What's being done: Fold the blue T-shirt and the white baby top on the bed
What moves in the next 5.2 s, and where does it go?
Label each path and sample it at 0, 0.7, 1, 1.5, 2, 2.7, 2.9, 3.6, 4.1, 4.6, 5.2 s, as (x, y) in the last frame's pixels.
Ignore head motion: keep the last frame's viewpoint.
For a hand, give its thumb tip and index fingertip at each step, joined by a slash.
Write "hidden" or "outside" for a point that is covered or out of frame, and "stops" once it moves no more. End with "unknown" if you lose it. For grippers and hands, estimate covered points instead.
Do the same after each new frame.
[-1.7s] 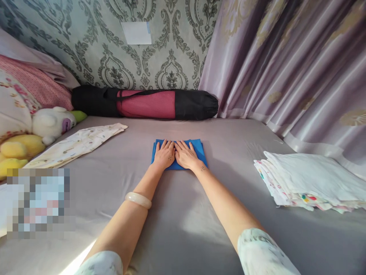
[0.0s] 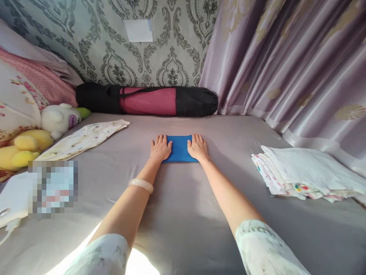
blue T-shirt: (180, 149) (180, 149) (179, 149) (180, 148) (180, 147) (183, 138) (182, 148) (182, 156) stops
left hand: (171, 141)/(166, 135) (166, 139)/(166, 137) (165, 140)/(164, 139) (165, 139)/(165, 139) (165, 134)/(163, 134) (160, 131)/(164, 127) (158, 149)/(163, 146) (164, 156)/(167, 156) (181, 152)/(178, 143) (181, 152)/(179, 143) (181, 150)/(181, 142)
right hand: (190, 140)/(193, 135) (193, 140)/(191, 136) (193, 142)/(192, 138) (194, 141)/(192, 137) (197, 136)/(196, 131) (210, 133)/(203, 132) (211, 150)/(203, 149) (207, 157)/(198, 160) (183, 154)/(180, 144) (183, 153)/(181, 144) (184, 151)/(181, 142)

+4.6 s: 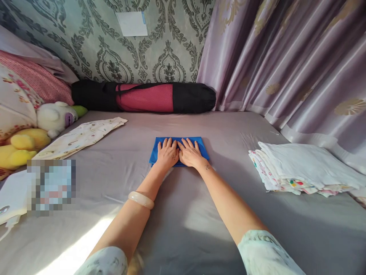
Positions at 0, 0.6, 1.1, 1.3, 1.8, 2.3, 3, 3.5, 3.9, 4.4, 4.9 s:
left hand: (178, 149)/(177, 140) (178, 148)/(178, 140) (178, 147)/(173, 138) (176, 145)/(170, 137) (171, 145)/(165, 138) (152, 135)/(157, 136) (143, 140)/(143, 138) (140, 140)/(139, 137) (139, 142)/(138, 138) (142, 139)/(141, 136) (144, 140)/(143, 136)
right hand: (180, 150)/(178, 141) (181, 148)/(179, 140) (185, 146)/(188, 137) (187, 144)/(189, 136) (190, 145)/(194, 137) (178, 146)/(181, 139) (165, 145)/(169, 137) (158, 145)/(162, 136) (152, 150)/(156, 140) (165, 143)/(168, 135) (166, 146)/(169, 137)

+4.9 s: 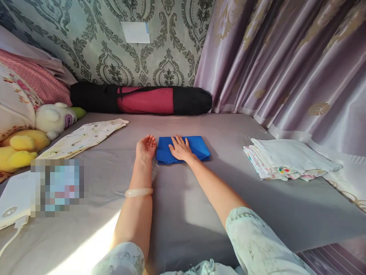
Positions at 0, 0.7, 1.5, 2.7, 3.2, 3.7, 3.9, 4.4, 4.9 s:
blue T-shirt: (182, 149) (182, 149) (184, 150) (181, 149) (181, 150) (238, 142) (263, 144) (289, 149) (286, 152)
left hand: (149, 139)/(148, 136) (160, 137)/(165, 135) (166, 141)/(171, 139) (165, 146)/(158, 144) unknown
right hand: (170, 145)/(172, 137) (185, 143)/(186, 136) (196, 140)/(194, 137) (201, 144)/(203, 146) (208, 145)/(215, 145) (274, 138)/(282, 139) (305, 140)/(309, 143) (334, 149)/(336, 152) (329, 150)/(330, 148)

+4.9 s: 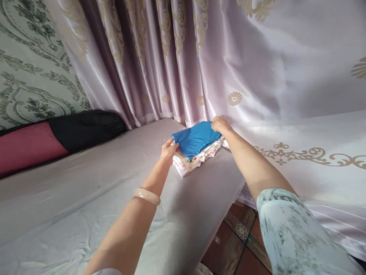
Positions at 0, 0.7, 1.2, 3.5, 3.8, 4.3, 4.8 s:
blue T-shirt: (196, 138) (186, 140) stops
left hand: (182, 142)/(176, 137) (190, 145)/(189, 140) (198, 157)/(198, 148) (48, 213)/(50, 202) (47, 214)/(50, 203) outside unknown
right hand: (213, 126)/(213, 124) (200, 127)/(198, 127) (198, 132)/(196, 131) (145, 152)/(143, 152) (92, 197)/(92, 197) (87, 200)/(87, 200) (86, 201)/(86, 202)

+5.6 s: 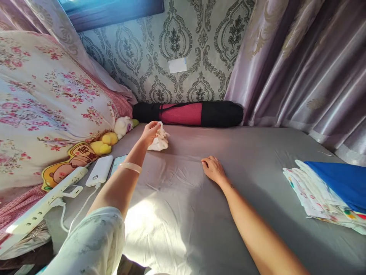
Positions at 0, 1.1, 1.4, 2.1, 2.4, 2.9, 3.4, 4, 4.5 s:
white patterned baby top: (160, 138) (218, 156) (221, 160) (227, 164) (226, 164) (225, 160) (224, 160) (220, 157) (220, 158)
left hand: (164, 122)/(161, 126) (209, 142)/(209, 137) (209, 150)/(213, 146) (229, 147)/(227, 150) (226, 144)/(224, 148) (212, 162)/(206, 161) (202, 155)/(203, 151) (194, 145)/(197, 144) (205, 146)/(202, 143)
right hand: (204, 162)/(201, 162) (237, 138)/(235, 145) (235, 141)/(233, 144) (239, 149)/(235, 150) (233, 149)/(231, 152) (241, 144)/(239, 147) (243, 143)/(241, 146) stops

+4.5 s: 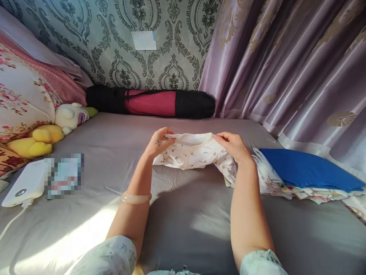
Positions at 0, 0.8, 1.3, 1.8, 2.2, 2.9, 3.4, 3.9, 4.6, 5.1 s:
white patterned baby top: (192, 152) (190, 152) (182, 148) (172, 154) (177, 124) (181, 133) (171, 146) (176, 170) (175, 162) (174, 157)
left hand: (177, 140)/(174, 136) (179, 137)/(176, 137) (162, 127)/(161, 127) (145, 114)/(141, 114) (141, 95)/(140, 99) (156, 100)/(153, 104) (114, 106)/(122, 103) (155, 134)/(156, 137) (158, 135)/(160, 135) (162, 131)/(161, 133)
right hand: (214, 137)/(213, 139) (214, 137)/(213, 140) (214, 139)/(215, 140) (213, 117)/(215, 123) (217, 100)/(213, 104) (219, 96)/(214, 103) (223, 111)/(215, 116) (201, 137)/(201, 141) (196, 140)/(196, 140) (194, 134)/(193, 135)

